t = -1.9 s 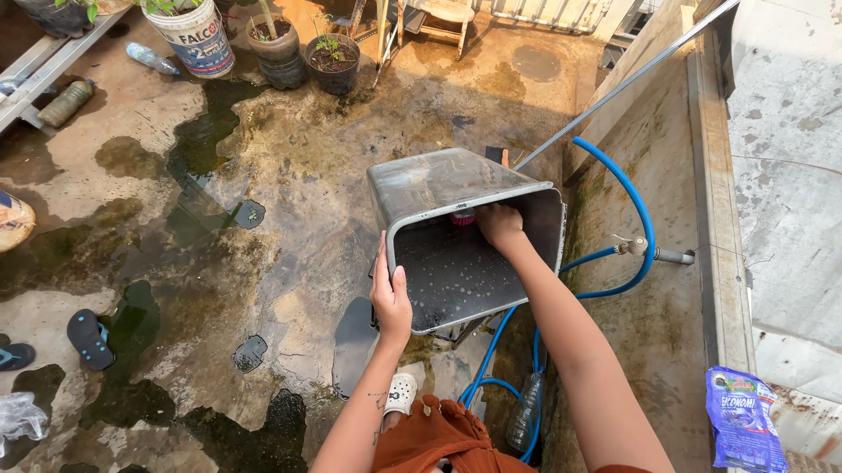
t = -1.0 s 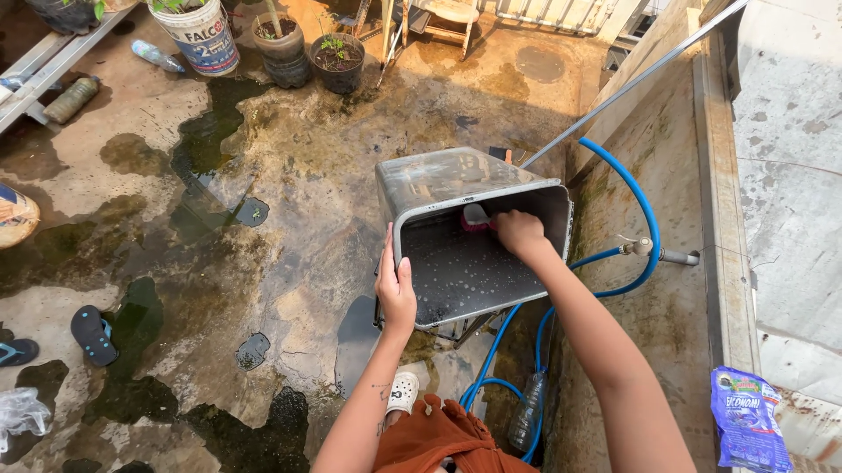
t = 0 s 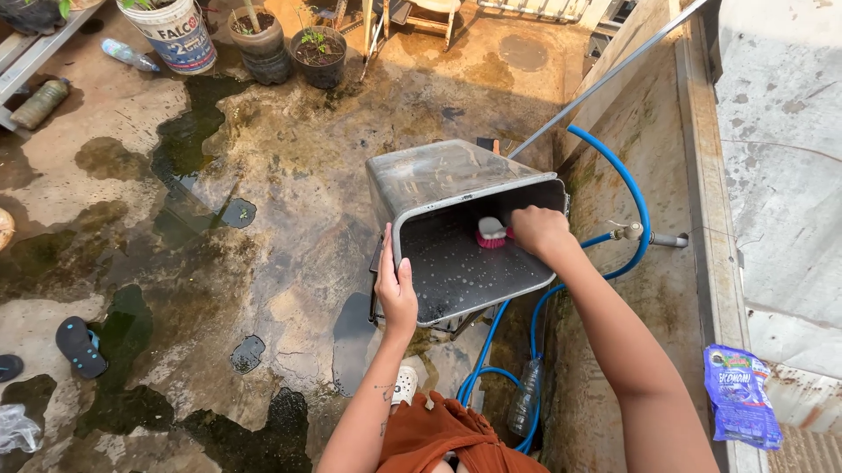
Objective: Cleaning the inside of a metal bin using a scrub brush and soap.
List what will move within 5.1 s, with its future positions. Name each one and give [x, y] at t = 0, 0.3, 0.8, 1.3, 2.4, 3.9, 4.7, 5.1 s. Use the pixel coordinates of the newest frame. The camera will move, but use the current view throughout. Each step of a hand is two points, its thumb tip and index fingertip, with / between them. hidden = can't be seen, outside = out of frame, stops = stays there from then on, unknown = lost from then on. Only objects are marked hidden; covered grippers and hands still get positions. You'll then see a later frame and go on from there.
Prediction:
pink and white scrub brush: [495, 233] [465, 211] [483, 220] [428, 227] [417, 227] [424, 251] [484, 210] [476, 209]
left hand: [403, 258]/[390, 231] [401, 257]/[387, 230] [405, 259]/[392, 231] [401, 255]/[385, 230] [405, 257]/[388, 230] [411, 258]/[395, 232] [419, 249]/[399, 223] [406, 250]/[388, 225]
right hand: [521, 232]/[523, 231] [489, 212]/[488, 212] [506, 216]/[508, 218] [460, 244]/[451, 229] [449, 233]/[453, 238] [456, 277]/[445, 258] [503, 206]/[502, 205] [484, 196]/[486, 165]

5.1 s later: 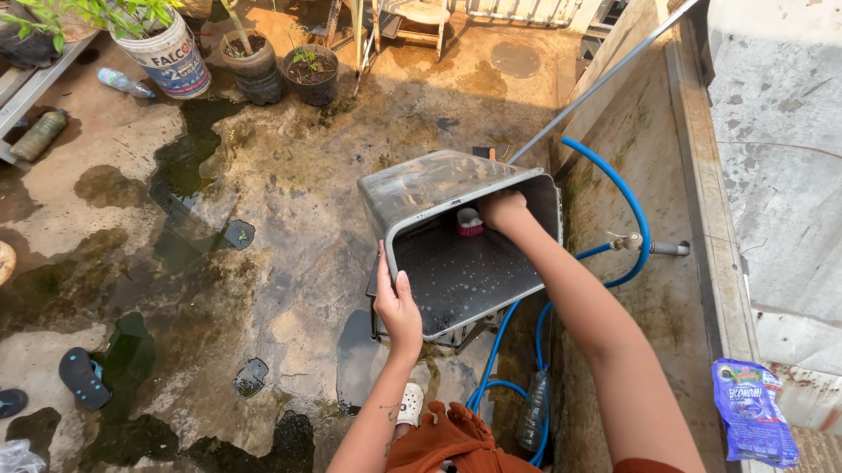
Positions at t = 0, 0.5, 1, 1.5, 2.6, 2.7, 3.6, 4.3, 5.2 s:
gray rectangular bin: [460, 235] [468, 239] [469, 244] [463, 239] [477, 244] stops
pink and white scrub brush: [471, 222] [460, 216] [458, 222] [403, 251] [429, 231] [411, 245] [449, 237] [427, 259] [487, 235]
left hand: [400, 270]/[381, 245] [406, 270]/[387, 244] [403, 265]/[381, 235] [396, 259]/[376, 230] [410, 269]/[393, 239] [409, 269]/[392, 240] [411, 280]/[396, 251] [420, 290]/[400, 261] [421, 290]/[402, 259]
right hand: [479, 208]/[479, 177] [471, 218]/[471, 213] [475, 229]/[475, 231] [429, 254]/[431, 254] [445, 247]/[447, 249] [436, 253]/[435, 253] [466, 255]/[467, 254] [441, 268]/[428, 258] [503, 257]/[498, 244]

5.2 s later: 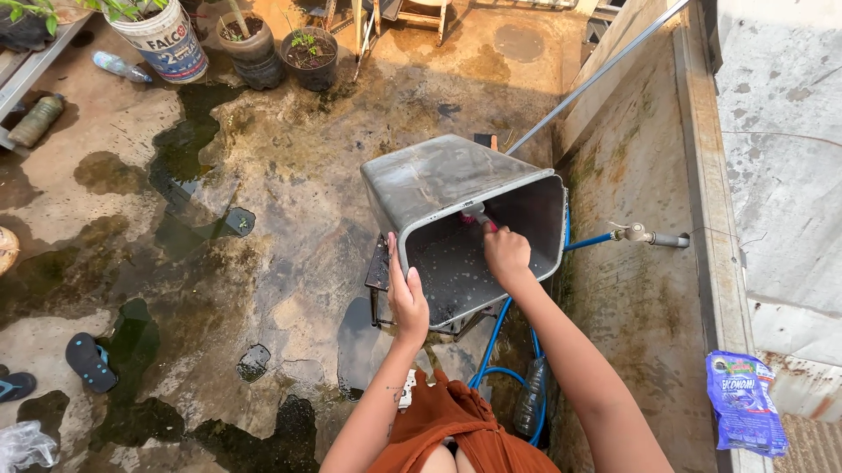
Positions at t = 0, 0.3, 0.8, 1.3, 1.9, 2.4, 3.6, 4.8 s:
gray rectangular bin: [464, 223] [464, 222] [465, 218] [468, 220] [454, 204] [420, 197] [398, 186] [400, 185]
pink and white scrub brush: [479, 215] [423, 252] [424, 260] [440, 250] [461, 238] [442, 267] [430, 239] [413, 262]
left hand: [411, 267]/[392, 237] [408, 266]/[390, 238] [411, 268]/[391, 239] [415, 270]/[398, 241] [378, 165]/[375, 136] [453, 170]/[458, 151] [430, 191]/[431, 169] [396, 200]/[405, 181]
right hand: [495, 237]/[490, 225] [466, 277]/[451, 254] [465, 294]/[444, 269] [485, 284]/[472, 258] [499, 280]/[493, 251] [481, 300]/[469, 275] [442, 251]/[431, 230] [415, 273]/[413, 268]

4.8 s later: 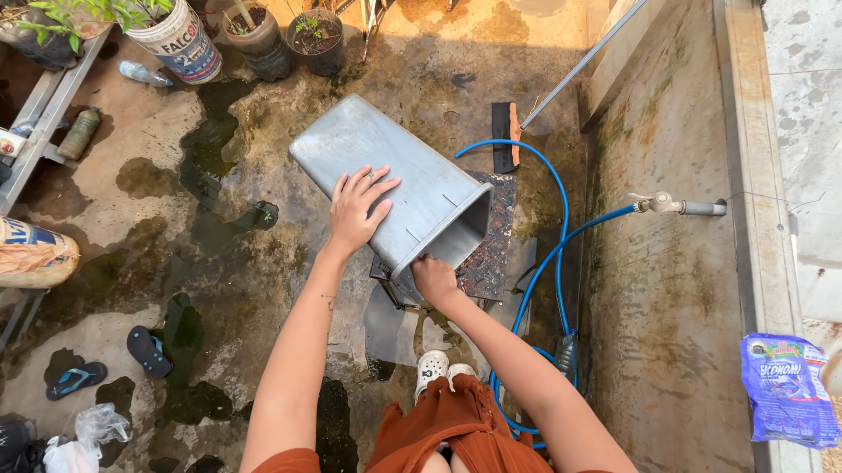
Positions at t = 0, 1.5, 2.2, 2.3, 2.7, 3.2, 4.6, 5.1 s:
gray rectangular bin: [391, 187] [417, 203] stops
pink and white scrub brush: [422, 259] [473, 265] [474, 258] [475, 257] [476, 254] [484, 246] hidden [471, 275]
left hand: [388, 203]/[397, 181] [400, 183]/[398, 155] [402, 183]/[401, 155] [402, 183]/[402, 156] [402, 184]/[402, 157] [400, 185]/[400, 156] [408, 188]/[407, 158] [423, 201]/[419, 178]
right hand: [425, 270]/[424, 265] [495, 283]/[475, 254] [454, 270]/[453, 267] [467, 258]/[468, 259] [474, 267]/[476, 264] [495, 257]/[479, 232] [466, 279]/[469, 280] [489, 297]/[475, 268]

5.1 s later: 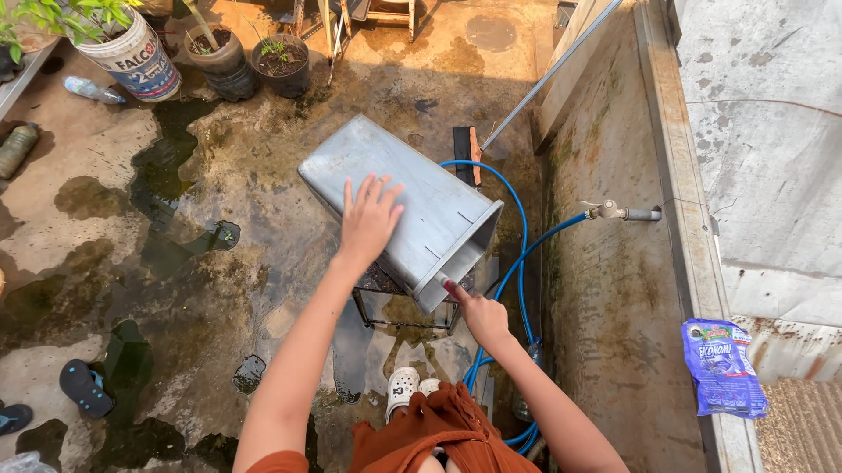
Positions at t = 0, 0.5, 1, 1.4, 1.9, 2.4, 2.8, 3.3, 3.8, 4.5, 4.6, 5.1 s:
pink and white scrub brush: [446, 282] [448, 283] [450, 243] [396, 210] [384, 212] [388, 196] [384, 215] [383, 241] [378, 234] [389, 210] [389, 207] [396, 207]
left hand: [402, 207]/[398, 186] [438, 259]/[441, 232] [380, 205]/[384, 186] [373, 208]/[375, 189] [354, 197]/[356, 177] [361, 183]/[360, 164] [363, 180]/[364, 162] [365, 180]/[365, 162] [362, 175]/[361, 157] [359, 174]/[357, 158] [361, 175]/[359, 158] [367, 173]/[365, 158]
right hand: [464, 303]/[450, 276] [469, 314]/[462, 285] [481, 268]/[468, 252] [410, 217]/[411, 219] [391, 209]/[393, 205] [390, 208]/[392, 200] [388, 211]/[391, 201] [403, 232]/[407, 233] [393, 230]/[399, 232] [405, 214]/[407, 217] [402, 216]/[404, 219] [411, 216]/[412, 217]

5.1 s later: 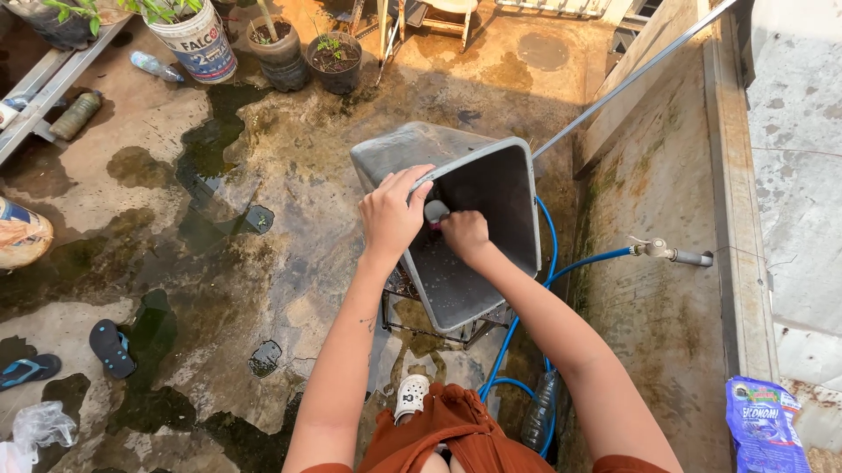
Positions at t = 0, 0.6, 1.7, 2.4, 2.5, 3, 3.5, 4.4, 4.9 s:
pink and white scrub brush: [437, 215] [428, 243] [466, 238] [458, 239] [447, 227] [457, 245] [442, 234] [440, 249] [416, 239]
right hand: [451, 226]/[452, 227] [441, 246]/[439, 245] [481, 219]/[482, 221] [473, 225]/[477, 226] [459, 214]/[462, 217] [483, 239]/[474, 230] [467, 230]/[462, 223] [468, 244]/[461, 232] [434, 230]/[429, 230]

